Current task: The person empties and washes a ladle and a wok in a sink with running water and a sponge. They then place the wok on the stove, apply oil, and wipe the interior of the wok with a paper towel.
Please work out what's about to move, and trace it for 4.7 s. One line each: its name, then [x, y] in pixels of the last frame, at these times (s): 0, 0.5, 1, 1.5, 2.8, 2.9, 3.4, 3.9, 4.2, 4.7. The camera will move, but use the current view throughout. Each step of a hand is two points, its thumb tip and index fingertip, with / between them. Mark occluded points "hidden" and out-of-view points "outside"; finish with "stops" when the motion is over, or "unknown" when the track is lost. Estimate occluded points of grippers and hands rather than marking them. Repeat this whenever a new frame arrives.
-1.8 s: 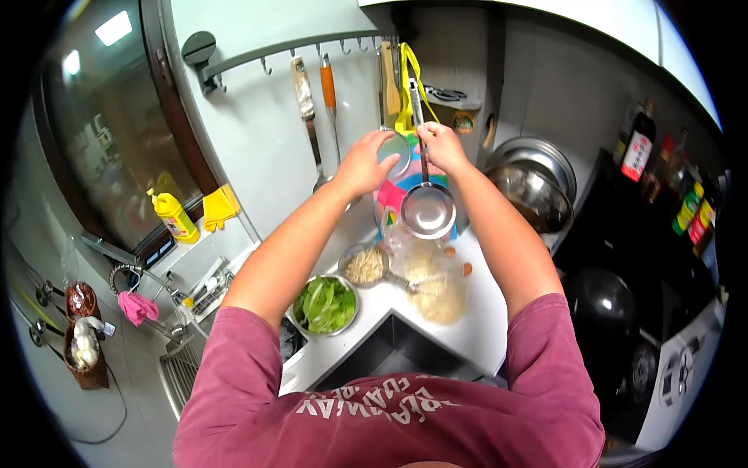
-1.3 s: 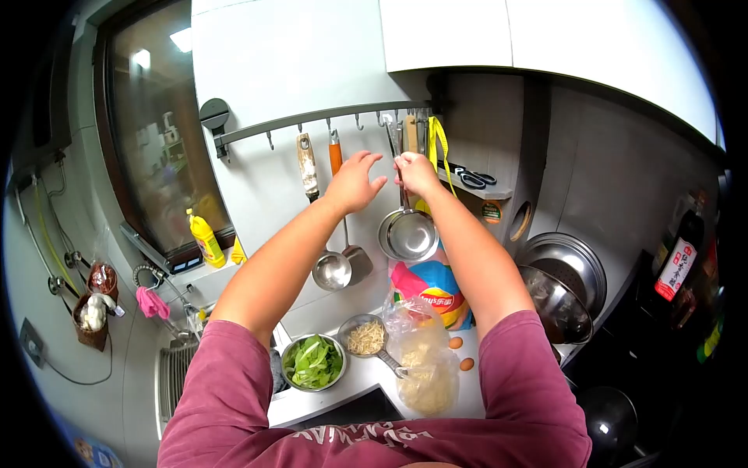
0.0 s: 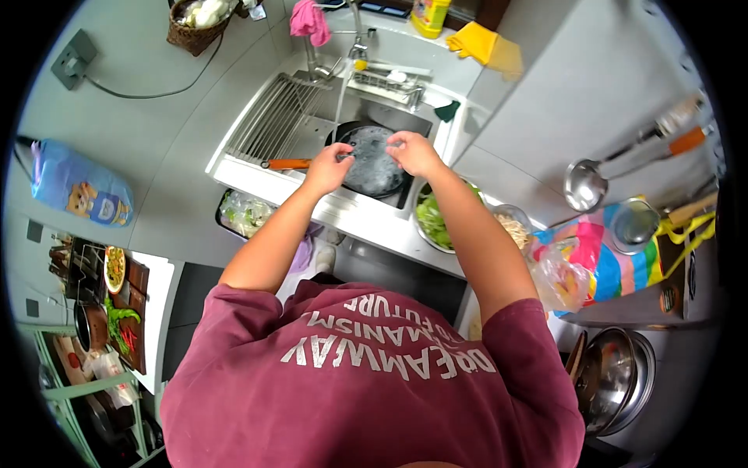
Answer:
black wok with orange handle: [368, 160] [362, 149] [364, 146] [366, 148] [367, 135] [367, 135] [361, 141] stops
green scouring sponge: [448, 111] [448, 111] [448, 107] [433, 115] [399, 110] [393, 116] [354, 155] hidden hidden hidden
left hand: [352, 158]/[349, 150] [305, 168]/[304, 164] [304, 162]/[306, 154] [304, 167]/[305, 157] [390, 99]/[395, 103] [382, 105]/[387, 112] [300, 168]/[298, 158] stops
right hand: [387, 151]/[391, 145] [376, 147]/[381, 155] [419, 112]/[442, 104] [428, 114]/[433, 115] [419, 98]/[424, 90] [404, 108]/[408, 108] [351, 160]/[354, 158] [358, 171]/[359, 168] [349, 161]/[349, 158] [329, 151]/[329, 152]

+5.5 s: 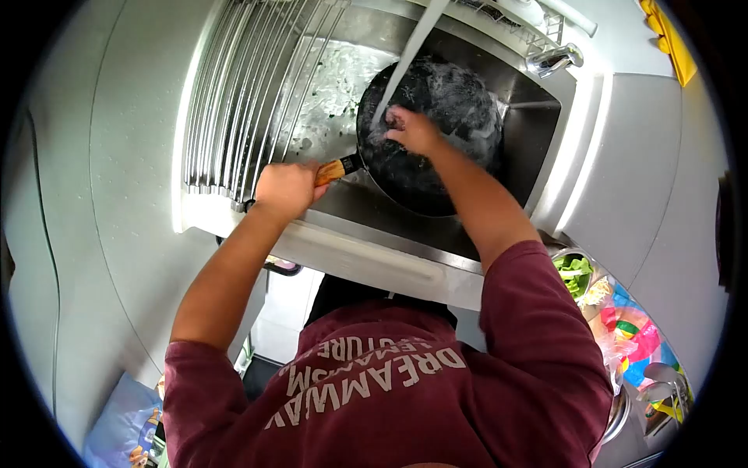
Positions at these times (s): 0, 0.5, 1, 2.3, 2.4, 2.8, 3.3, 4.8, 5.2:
black wok with orange handle: [429, 137] [432, 140] [430, 135] [441, 144] [437, 140] [432, 141] [431, 135] [434, 155] [449, 173]
green scouring sponge: [395, 123] hidden hidden hidden hidden hidden hidden hidden [454, 167]
right hand: [391, 125]/[402, 110] [378, 167]/[378, 161] [412, 108]/[408, 96] [431, 174]/[433, 168] [437, 141]/[439, 133] [421, 117]/[423, 109] [366, 124]/[371, 118] [370, 170]/[371, 167] [447, 157]/[449, 155]

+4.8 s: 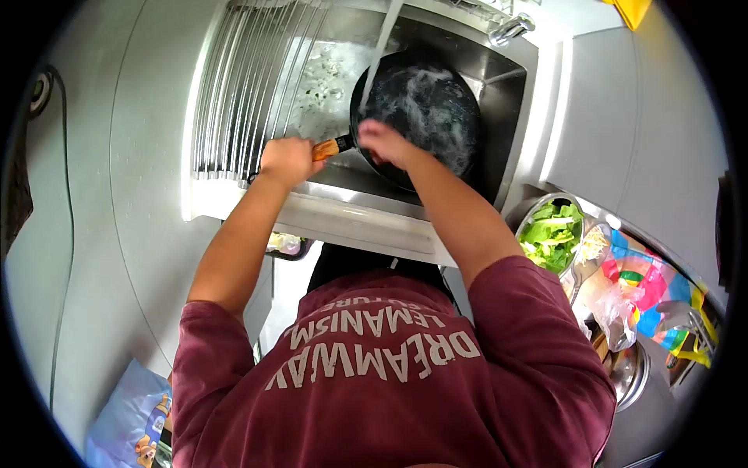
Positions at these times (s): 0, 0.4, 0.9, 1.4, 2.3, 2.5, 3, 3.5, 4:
black wok with orange handle: [416, 122] [427, 127] [441, 142] [419, 123] [401, 115] [399, 111] [388, 103] [357, 103] [323, 70]
green scouring sponge: hidden [437, 136] [473, 77] [467, 60] hidden hidden hidden hidden [410, 39]
left hand: [319, 165]/[306, 153] [320, 169]/[316, 151] [346, 145]/[324, 126] [328, 132]/[289, 123] [279, 116]/[277, 108] [280, 119]/[278, 110] [250, 134]/[244, 125] [214, 168]/[205, 165] [210, 185]/[200, 174]
right hand: [362, 147]/[363, 144] [429, 127]/[431, 127] [487, 61]/[476, 68] [484, 42]/[470, 51] [357, 84]/[348, 71] [356, 68]/[344, 67] [389, 30]/[373, 23] [410, 16]/[395, 24] [393, 90]/[396, 53]

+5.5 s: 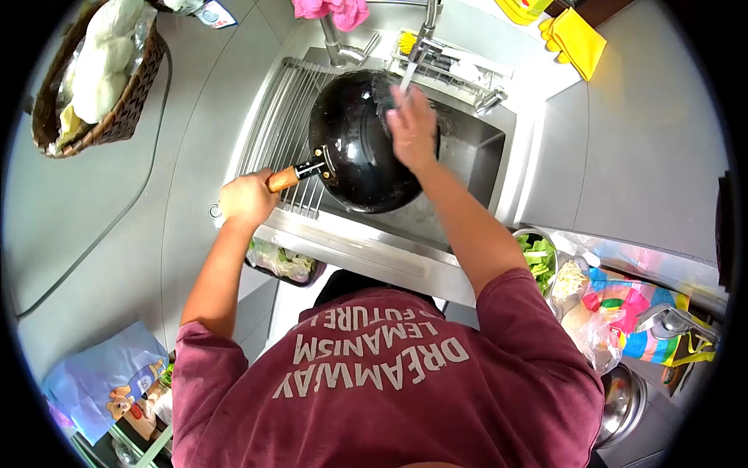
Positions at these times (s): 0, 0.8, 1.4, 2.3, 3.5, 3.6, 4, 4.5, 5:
black wok with orange handle: [372, 142] [385, 178] [387, 162] [410, 163] [412, 152] [405, 153] [402, 136] [404, 138] [418, 164]
green scouring sponge: [395, 111] [383, 129] [373, 143] [487, 54] [454, 48] stops
chrome flexible faucet: [422, 44] [422, 44] [422, 44] [422, 44] [411, 66] [422, 63] [436, 53] [404, 50] [390, 60]
left hand: [273, 189]/[268, 184] [274, 193]/[267, 190] [285, 198]/[280, 187] [317, 153]/[316, 149] [318, 189]/[301, 189] [309, 195]/[295, 197] [297, 195]/[288, 196] [299, 193]/[290, 192] [333, 177]/[323, 177]
right hand: [385, 117]/[388, 95] [446, 127]/[431, 142] [372, 163]/[374, 133] [484, 63]/[487, 47] [403, 76]/[417, 59] [411, 71]/[425, 53] [426, 71]/[432, 55] [380, 67]/[391, 54] [364, 81]/[376, 68]

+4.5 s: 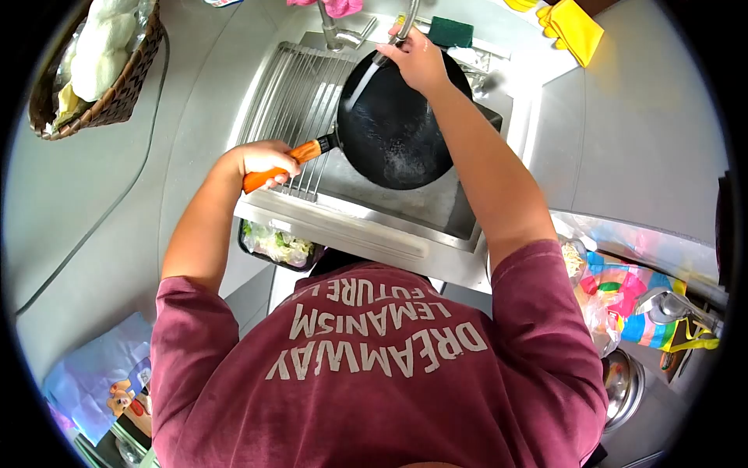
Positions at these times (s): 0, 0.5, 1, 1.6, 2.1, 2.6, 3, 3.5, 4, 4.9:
black wok with orange handle: [403, 118] [417, 144] [419, 131] [382, 121] [405, 141] [471, 212] [465, 194] [455, 151] [458, 165] outside
chrome flexible faucet: [403, 33] [390, 42] [411, 33] [411, 33] [411, 33] [411, 33] [411, 33] [411, 33] [411, 33] hidden
left hand: [299, 173]/[289, 173] [332, 158]/[322, 158] [333, 143]/[329, 141] [322, 134]/[310, 133] [320, 137]/[325, 130] [310, 221]/[306, 205] [345, 263]/[335, 249] [356, 262]/[346, 249] [350, 261]/[341, 253] outside
right hand: [379, 48]/[390, 36] [364, 61]/[376, 49] [423, 74]/[411, 76] [335, 45]/[338, 39] [443, 120]/[440, 116] [466, 193]/[472, 194] [437, 213]/[444, 216] [438, 225]/[442, 226] [433, 247]/[437, 246] outside

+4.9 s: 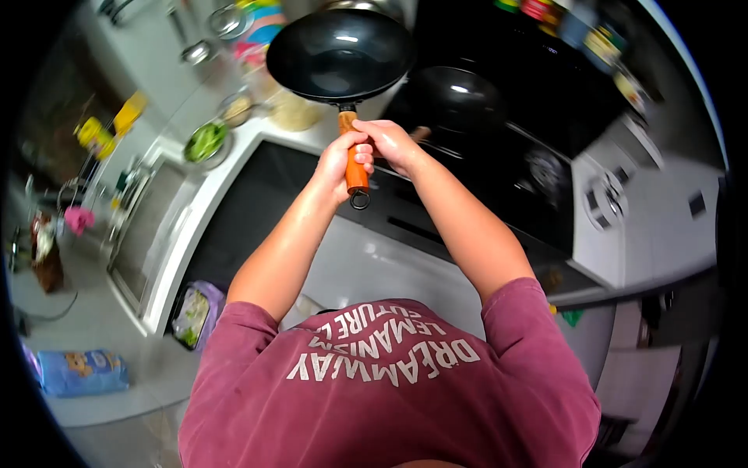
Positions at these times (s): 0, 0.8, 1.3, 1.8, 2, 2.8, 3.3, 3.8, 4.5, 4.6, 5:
black wok with orange handle: [340, 56] [565, 156] [564, 156] [564, 169] [564, 169] [564, 169] [570, 165] [570, 167] [580, 166] stops
left hand: [363, 132]/[358, 140] [554, 197]/[551, 200] [557, 197]/[555, 202] [535, 203]/[534, 222] [513, 232]/[511, 245] [495, 229]/[493, 241] [534, 212]/[532, 222] [554, 216]/[552, 224] [556, 178]/[552, 180] [551, 172]/[546, 173] [589, 165]/[587, 163]
right hand: [356, 122]/[352, 138] [554, 191]/[546, 197] [558, 192]/[551, 199] [538, 252]/[534, 256] [523, 250]/[516, 251] [504, 242]/[507, 249] [553, 206]/[550, 208] [596, 239]/[591, 224] [577, 199]/[576, 197] [563, 193]/[559, 186] [605, 186]/[607, 172]

